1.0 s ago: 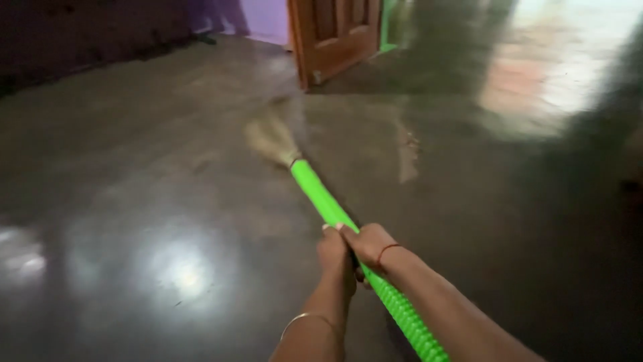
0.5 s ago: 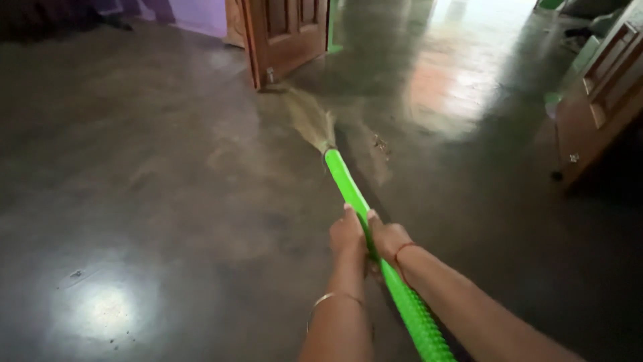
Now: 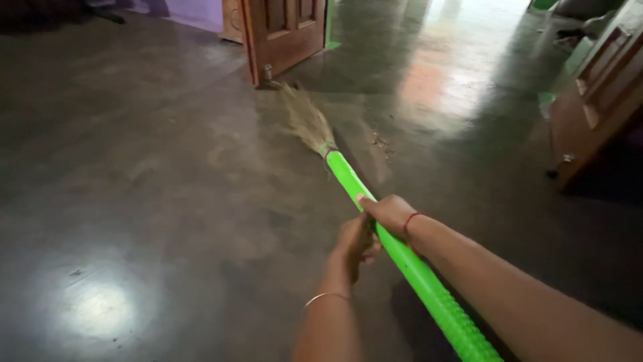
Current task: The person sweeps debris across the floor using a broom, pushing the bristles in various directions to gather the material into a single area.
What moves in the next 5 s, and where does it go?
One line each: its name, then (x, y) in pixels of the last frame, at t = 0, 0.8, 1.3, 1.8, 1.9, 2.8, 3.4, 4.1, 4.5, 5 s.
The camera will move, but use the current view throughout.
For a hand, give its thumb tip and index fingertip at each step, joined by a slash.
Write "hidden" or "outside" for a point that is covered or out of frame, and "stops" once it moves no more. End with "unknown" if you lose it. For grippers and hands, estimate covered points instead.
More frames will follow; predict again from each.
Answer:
grass broom with green handle: (347, 176) (264, 200) (356, 162) (302, 192) (304, 205) (367, 162) (414, 222) (420, 190) (439, 190) (437, 169)
left hand: (368, 207)/(378, 229) (271, 218)/(273, 228) (278, 225)/(281, 232) (306, 217)/(311, 223) (312, 217)/(318, 225) (368, 216)/(350, 203) (388, 259)/(370, 230) (410, 220)/(387, 208) (428, 220)/(417, 208) (426, 165)/(417, 178)
right hand: (359, 197)/(366, 225) (279, 236)/(294, 249) (346, 176)/(353, 192) (329, 228)/(337, 238) (341, 236)/(344, 242) (406, 136)/(391, 166) (390, 156)/(378, 179) (407, 144)/(394, 168) (427, 160)/(419, 172) (425, 181)/(440, 188)

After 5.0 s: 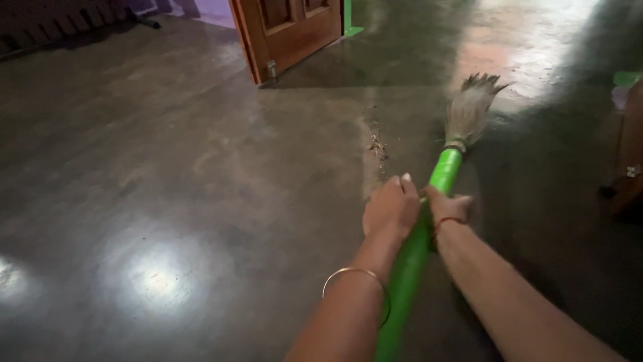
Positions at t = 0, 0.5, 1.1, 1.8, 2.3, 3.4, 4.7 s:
grass broom with green handle: (445, 173) (515, 195) (452, 161) (416, 155) (419, 173) (501, 262) (489, 213)
small pile of debris: (378, 148) (378, 148) (378, 148) (378, 148) (378, 148) (378, 148) (421, 135)
left hand: (406, 173)/(403, 186) (400, 184)/(394, 200) (365, 188)/(367, 209) (365, 181)/(372, 204) (388, 144)/(387, 157) (372, 260)/(371, 259) (342, 283)/(347, 272)
right hand: (427, 187)/(449, 196) (507, 205)/(490, 215) (434, 194)/(443, 192) (408, 192)/(425, 200) (471, 223)/(486, 197) (518, 283)/(531, 260) (489, 233)/(516, 223)

